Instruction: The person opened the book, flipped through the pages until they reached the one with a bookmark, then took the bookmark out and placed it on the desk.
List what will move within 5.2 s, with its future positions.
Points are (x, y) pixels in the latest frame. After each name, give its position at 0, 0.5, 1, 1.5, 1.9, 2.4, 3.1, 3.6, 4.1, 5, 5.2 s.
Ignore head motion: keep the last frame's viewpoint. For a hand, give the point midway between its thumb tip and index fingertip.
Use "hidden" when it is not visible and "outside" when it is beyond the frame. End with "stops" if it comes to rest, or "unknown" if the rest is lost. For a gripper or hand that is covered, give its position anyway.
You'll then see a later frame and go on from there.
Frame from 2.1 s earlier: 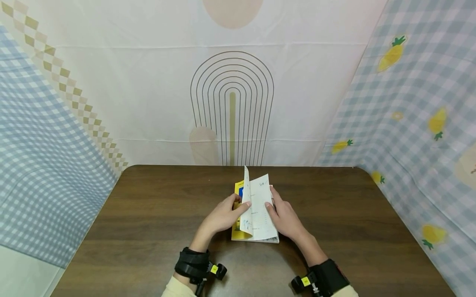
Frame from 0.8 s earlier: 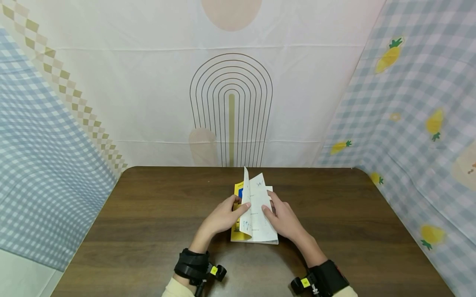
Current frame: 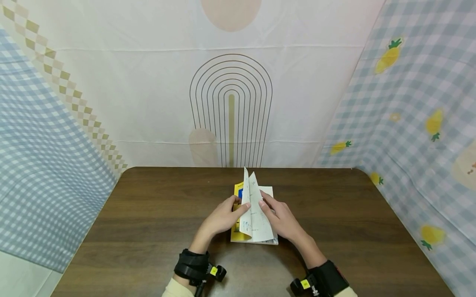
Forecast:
right hand: (260, 195) (259, 196) (257, 197) (254, 201) (253, 202) (252, 204) (252, 205) (252, 205) (259, 203) (264, 206) unknown

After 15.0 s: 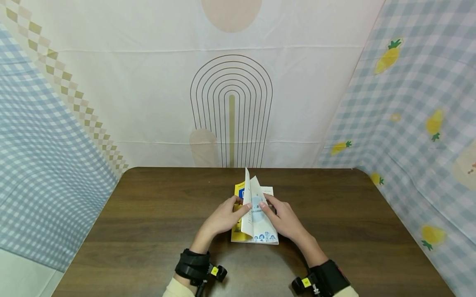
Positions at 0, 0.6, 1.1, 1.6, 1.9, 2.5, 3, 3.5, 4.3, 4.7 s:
right hand: (261, 198) (262, 198) (263, 198) (263, 198) (262, 198) (259, 203) (257, 200) (253, 203) stops

